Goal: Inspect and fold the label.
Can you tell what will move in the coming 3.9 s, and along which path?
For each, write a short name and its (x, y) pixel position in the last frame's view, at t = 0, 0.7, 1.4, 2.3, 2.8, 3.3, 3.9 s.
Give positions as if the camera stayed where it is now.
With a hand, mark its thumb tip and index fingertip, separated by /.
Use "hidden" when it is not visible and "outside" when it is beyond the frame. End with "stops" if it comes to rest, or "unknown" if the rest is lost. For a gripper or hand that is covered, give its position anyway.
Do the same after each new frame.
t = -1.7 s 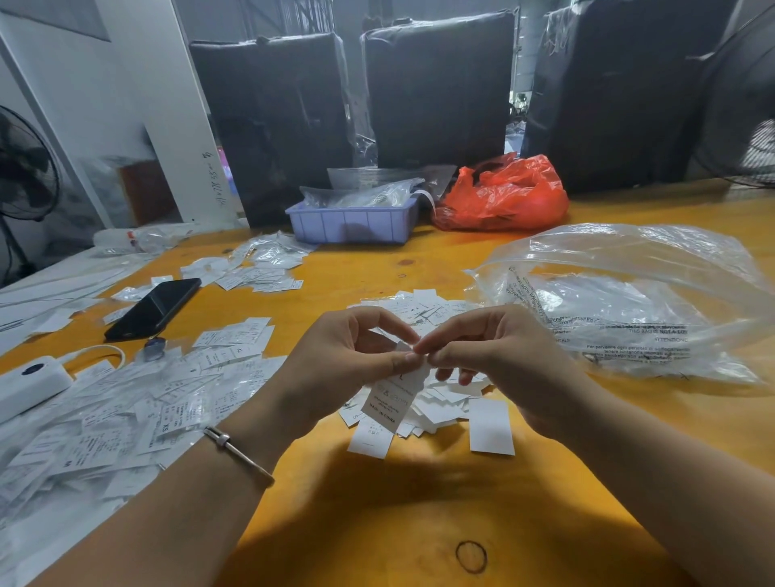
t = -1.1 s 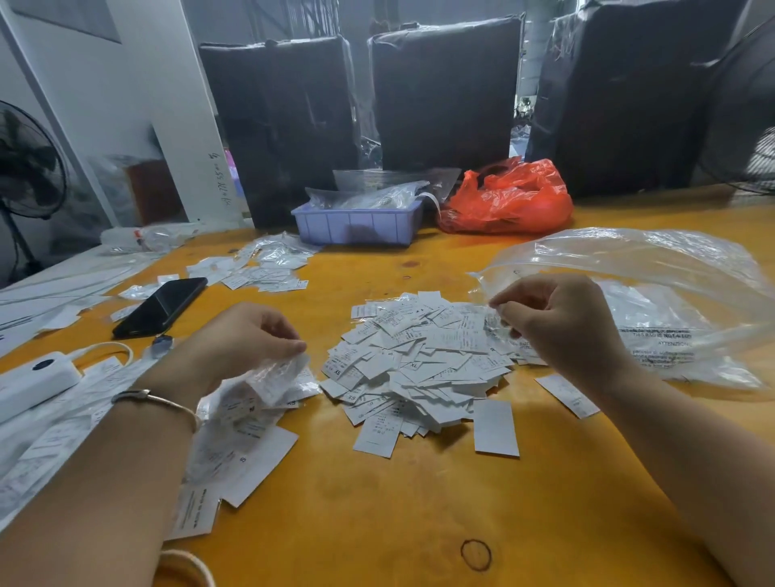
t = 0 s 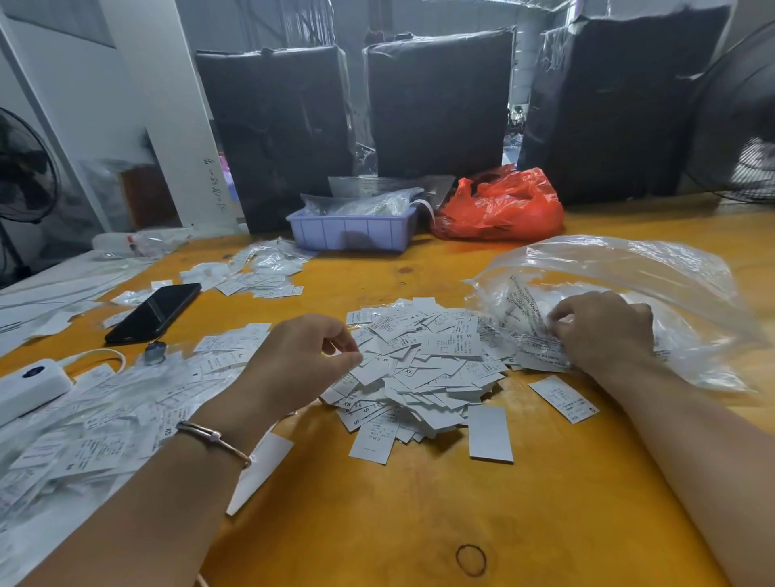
small clear plastic bag: hidden (417, 351) (415, 357) (388, 331) (394, 365) (404, 366) (410, 357)
white printed label: hidden hidden hidden (480, 371) (457, 371) (458, 335) (463, 319)
left hand: (362, 351)/(358, 353) (423, 368)/(420, 334) (410, 365)/(414, 362) (398, 351)/(385, 350) (393, 369)/(403, 354) (390, 378)/(387, 351) (403, 353)/(394, 340)
right hand: (555, 311)/(548, 313) (424, 368)/(424, 348) (417, 379)/(409, 324) (487, 384)/(459, 364) (459, 352)/(463, 352) (463, 339)/(464, 310) (455, 321)/(454, 320)

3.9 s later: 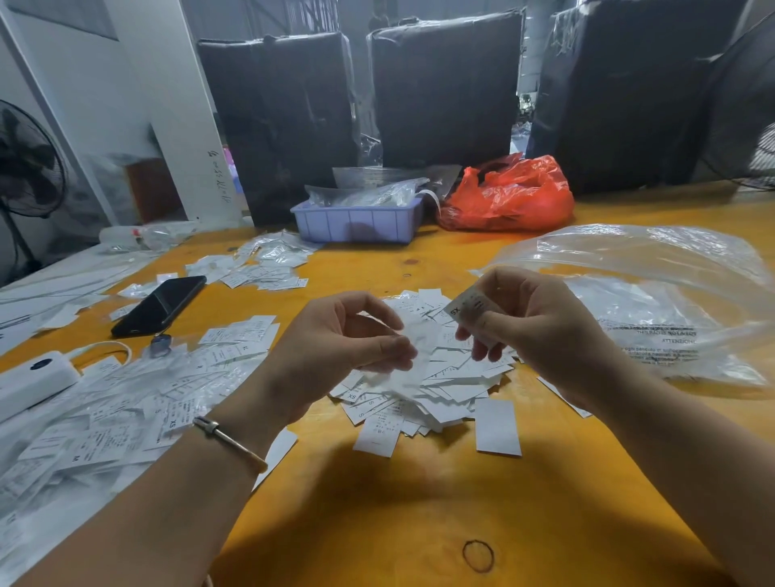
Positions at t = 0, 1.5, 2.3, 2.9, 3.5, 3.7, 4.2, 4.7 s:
small clear plastic bag: (415, 349) (426, 356) (424, 358) (428, 362) (425, 373) (425, 378) (412, 369) (357, 355)
white printed label: (470, 310) (448, 327) (446, 305) (455, 299) (451, 329) (443, 343) (413, 362) (353, 355)
left hand: (408, 345)/(399, 331) (422, 353)/(417, 342) (426, 356)/(423, 340) (425, 360)/(425, 346) (424, 359)/(426, 347) (428, 362)/(432, 351) (422, 350)/(423, 347) (363, 331)/(373, 326)
right hand: (461, 312)/(461, 311) (436, 340)/(441, 350) (437, 319)/(441, 318) (459, 310)/(446, 304) (442, 335)/(442, 335) (434, 357)/(438, 353) (438, 339)/(433, 332) (536, 300)/(530, 309)

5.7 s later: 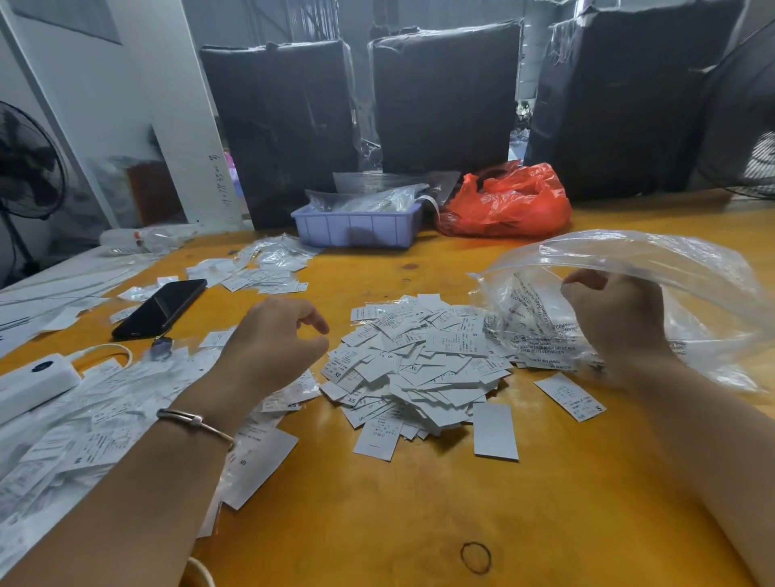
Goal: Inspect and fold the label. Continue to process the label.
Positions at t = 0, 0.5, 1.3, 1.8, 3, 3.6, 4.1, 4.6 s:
small clear plastic bag: hidden (443, 379) (401, 357) (387, 349) (411, 340) (420, 359) (420, 368) (425, 373)
white printed label marked M: (495, 432) (495, 432) (488, 429) (479, 358) (470, 279) (441, 315) (445, 343) (444, 316)
left hand: (324, 334)/(332, 327) (419, 381)/(430, 346) (387, 354)/(376, 342) (388, 347)/(395, 349) (422, 360)/(400, 349) (428, 372)/(411, 357) (427, 377)/(414, 365) (425, 376)/(417, 367)
right hand: (573, 287)/(561, 297) (440, 375)/(435, 375) (475, 475)/(475, 415) (476, 347)/(492, 359) (461, 304)/(471, 291) (455, 316)/(452, 321) (464, 342)/(468, 355) (460, 315)/(465, 325)

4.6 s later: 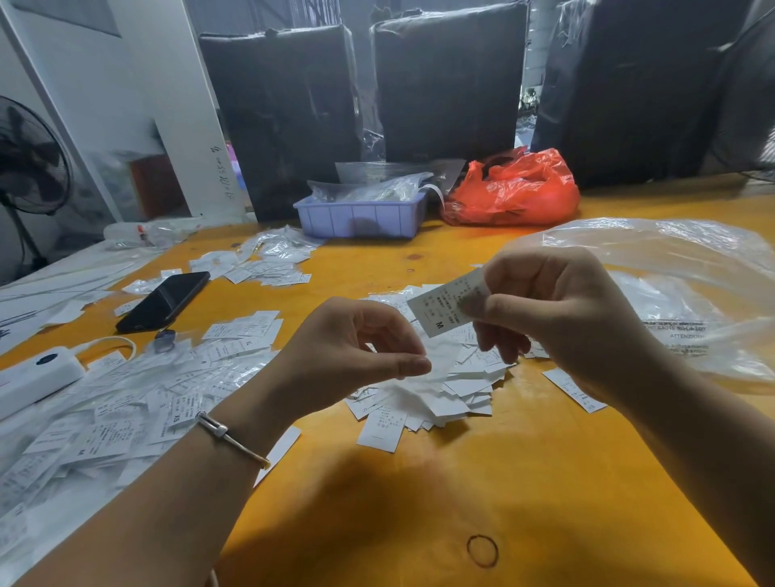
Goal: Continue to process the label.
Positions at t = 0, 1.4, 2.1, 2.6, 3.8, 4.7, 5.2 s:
small clear plastic bag: (429, 363) (418, 356) (424, 372) (424, 358) (444, 378) (426, 368) (280, 380)
white printed label marked M: (448, 304) (462, 302) (441, 355) (424, 344) (440, 370) (425, 361) (275, 380)
left hand: (429, 366)/(421, 357) (430, 359)/(408, 346) (434, 361)/(423, 354) (426, 344)/(424, 349) (426, 353)/(428, 336) (418, 344)/(419, 311) (278, 351)/(280, 360)
right hand: (465, 303)/(470, 314) (473, 300)/(482, 301) (447, 349)/(452, 355) (446, 330)/(436, 318) (453, 327)/(443, 299) (442, 339)/(434, 301) (570, 297)/(558, 287)

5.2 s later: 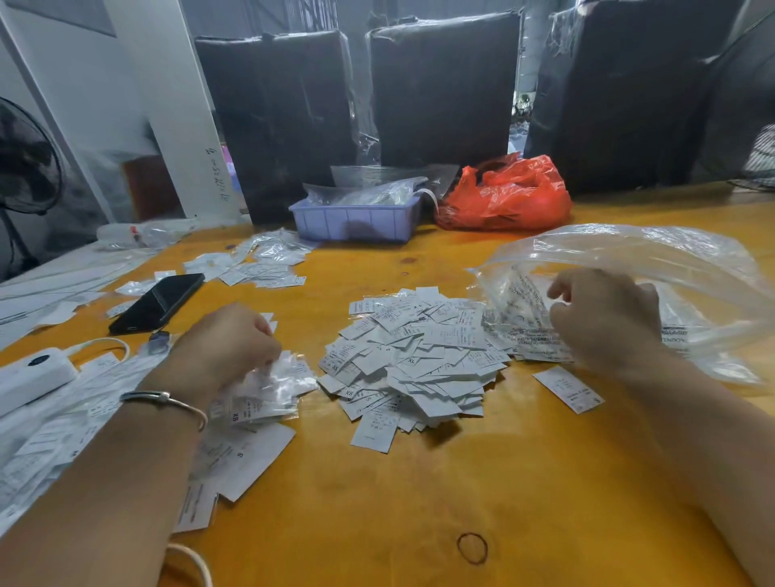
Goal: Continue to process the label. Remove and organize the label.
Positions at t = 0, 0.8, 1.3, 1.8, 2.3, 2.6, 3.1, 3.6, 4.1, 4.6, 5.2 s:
small clear plastic bag: hidden hidden (427, 372) (418, 367) (416, 369) (384, 337) (389, 333) (395, 333) (404, 330) (409, 357) (416, 381)
white printed label: hidden hidden hidden hidden hidden hidden (434, 372) (450, 326) (443, 306) (454, 336) (444, 362)
left hand: (272, 353)/(274, 362) (364, 337)/(363, 334) (417, 373)/(427, 347) (417, 370)/(405, 372) (420, 380)/(405, 383) (395, 344)/(380, 343) (397, 348)/(384, 349) (406, 355)/(396, 348) (413, 350)/(396, 341) (418, 370)/(406, 360) (417, 385)/(412, 377)
right hand: (559, 301)/(548, 291) (568, 286)/(569, 298) (443, 365)/(438, 369) (430, 341)/(433, 357) (422, 357)/(432, 366) (442, 401)/(432, 368) (440, 372)/(442, 372) (460, 329)/(463, 307) (441, 308)/(438, 304) (430, 338)/(432, 334) (422, 368)/(423, 361)

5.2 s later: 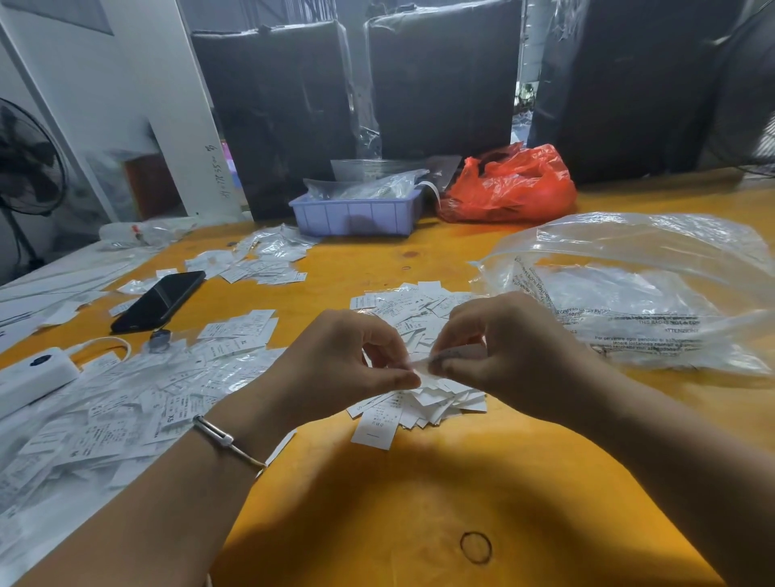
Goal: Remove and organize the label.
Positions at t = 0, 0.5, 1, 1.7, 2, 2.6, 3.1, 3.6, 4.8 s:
small clear plastic bag: (418, 378) (416, 360) (412, 360) (320, 356) (265, 388) hidden hidden hidden hidden
white printed label: (446, 357) (433, 302) (412, 347) (318, 356) (263, 389) hidden hidden hidden hidden
small clear plastic bag: hidden hidden hidden hidden hidden hidden hidden (547, 298) (385, 343)
left hand: (419, 381)/(414, 373) (419, 346)/(415, 348) (418, 343)/(410, 352) (340, 320)/(345, 319) (285, 357)/(284, 360) (351, 343)/(348, 342) (370, 351)/(368, 348) (377, 357)/(375, 355) (405, 354)/(383, 354)
right hand: (423, 364)/(424, 357) (460, 297)/(456, 298) (438, 318)/(422, 301) (542, 294)/(528, 295) (561, 308)/(570, 293) (578, 303)/(575, 311) (578, 299)/(566, 280) (542, 270)/(552, 277) (570, 270)/(554, 268)

